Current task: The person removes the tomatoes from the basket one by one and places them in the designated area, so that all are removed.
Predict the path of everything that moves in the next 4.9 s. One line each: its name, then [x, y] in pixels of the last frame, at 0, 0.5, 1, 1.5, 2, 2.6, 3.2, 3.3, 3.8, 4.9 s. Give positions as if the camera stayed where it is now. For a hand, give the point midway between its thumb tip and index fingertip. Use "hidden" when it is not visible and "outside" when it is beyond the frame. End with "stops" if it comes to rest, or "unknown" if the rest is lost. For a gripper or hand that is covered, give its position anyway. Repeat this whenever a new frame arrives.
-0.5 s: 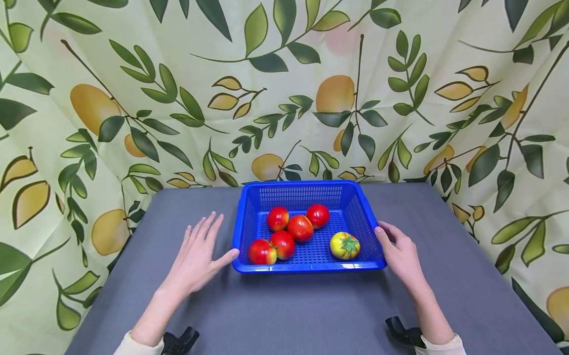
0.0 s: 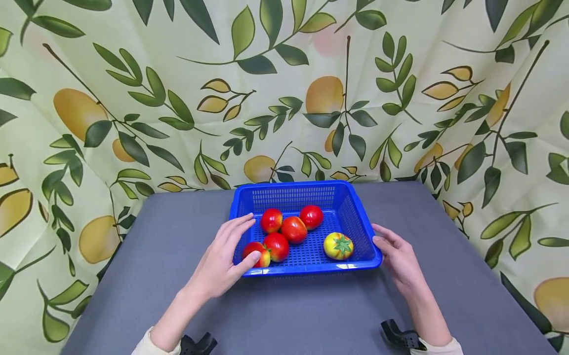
left hand: [260, 238] [291, 222] [330, 232] [344, 241] [341, 240] [343, 251] [346, 251] [346, 251] [347, 247] [347, 244]

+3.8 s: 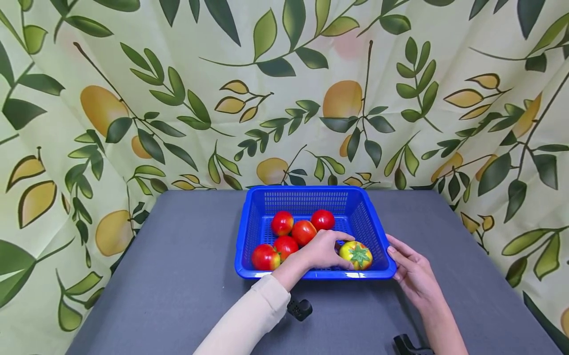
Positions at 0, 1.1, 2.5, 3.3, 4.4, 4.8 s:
yellow-red tomato with green stem: [356, 256] [356, 253] [316, 230] [222, 210] [214, 227] [213, 227]
left hand: [360, 254] [360, 251] [315, 230] [216, 216] [209, 230] [209, 229]

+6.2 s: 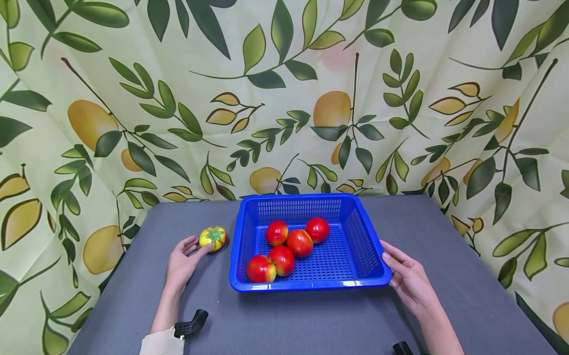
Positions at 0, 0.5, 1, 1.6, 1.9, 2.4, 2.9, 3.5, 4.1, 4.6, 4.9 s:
left hand: [202, 242] [203, 242] [203, 242] [200, 232] [224, 224] [277, 247] [280, 256] [280, 262] [283, 265] stops

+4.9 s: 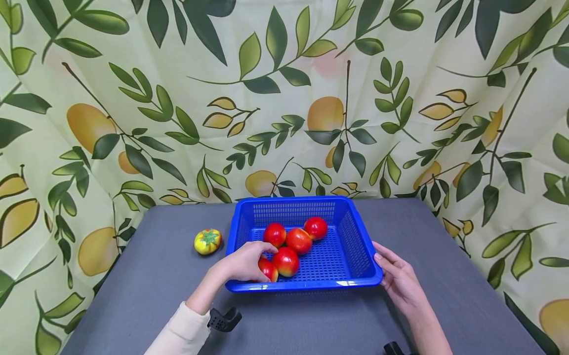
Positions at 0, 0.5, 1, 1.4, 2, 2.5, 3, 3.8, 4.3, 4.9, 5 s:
yellow-red tomato with green stem: [265, 271] [274, 269] [276, 267] [277, 266] [277, 264] [277, 261] [276, 261] [249, 239] [226, 232] [193, 223] [188, 222]
left hand: [276, 270] [283, 266] [284, 265] [284, 267] [283, 263] [282, 258] [280, 258] [248, 239] [223, 231] [186, 223] [182, 223]

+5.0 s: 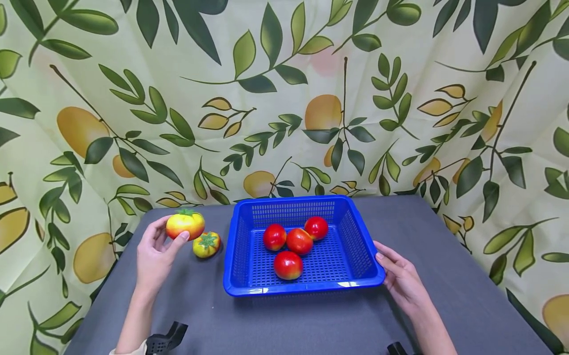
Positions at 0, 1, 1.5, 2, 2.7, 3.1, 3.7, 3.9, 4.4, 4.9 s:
yellow-red tomato with green stem: [185, 226] [173, 241] [176, 248] [173, 254] [176, 250] stops
left hand: [179, 227] [167, 243] [172, 250] stops

